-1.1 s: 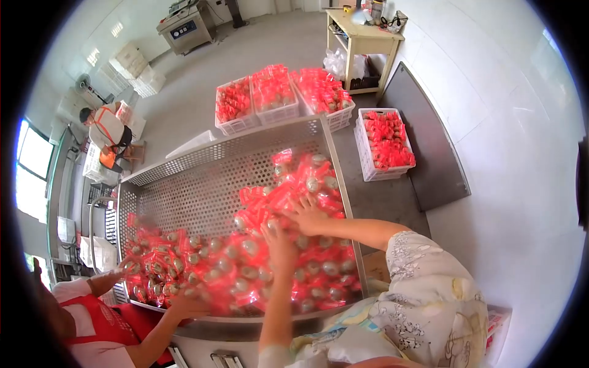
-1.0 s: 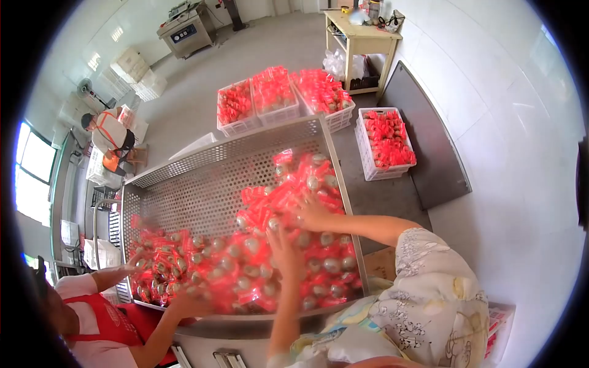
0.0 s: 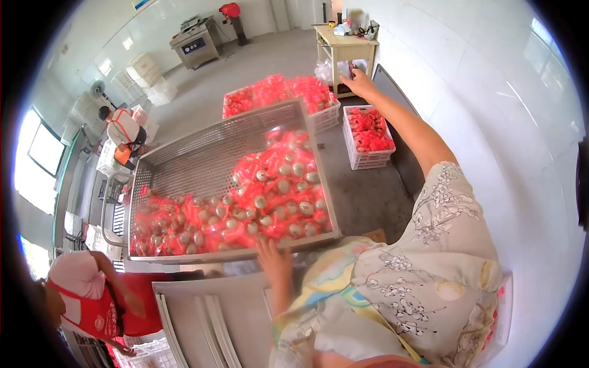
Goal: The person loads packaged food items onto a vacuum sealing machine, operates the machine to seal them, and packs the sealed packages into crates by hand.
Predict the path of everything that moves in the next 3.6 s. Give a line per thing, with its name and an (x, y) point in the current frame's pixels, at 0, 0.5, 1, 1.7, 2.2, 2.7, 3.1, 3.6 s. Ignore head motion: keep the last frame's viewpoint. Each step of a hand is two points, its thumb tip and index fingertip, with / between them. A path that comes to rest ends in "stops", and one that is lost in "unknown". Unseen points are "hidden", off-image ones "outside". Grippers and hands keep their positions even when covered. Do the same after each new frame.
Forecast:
perforated steel cart: (228, 184) (227, 186) (225, 204) (221, 194) stops
left hand: (285, 249)/(270, 239) (286, 248)/(270, 240) (287, 250)/(266, 241) (296, 281)/(294, 286) (297, 291)/(287, 289) (295, 299)/(285, 296) (297, 298)/(291, 292) (303, 289)/(295, 283)
right hand: (337, 76)/(349, 71) (344, 79)/(360, 69) (356, 69)/(363, 57) (308, 74)/(312, 60) (311, 72)/(315, 54) (308, 75)/(312, 56) (321, 93)/(327, 72) (349, 76)/(364, 63)

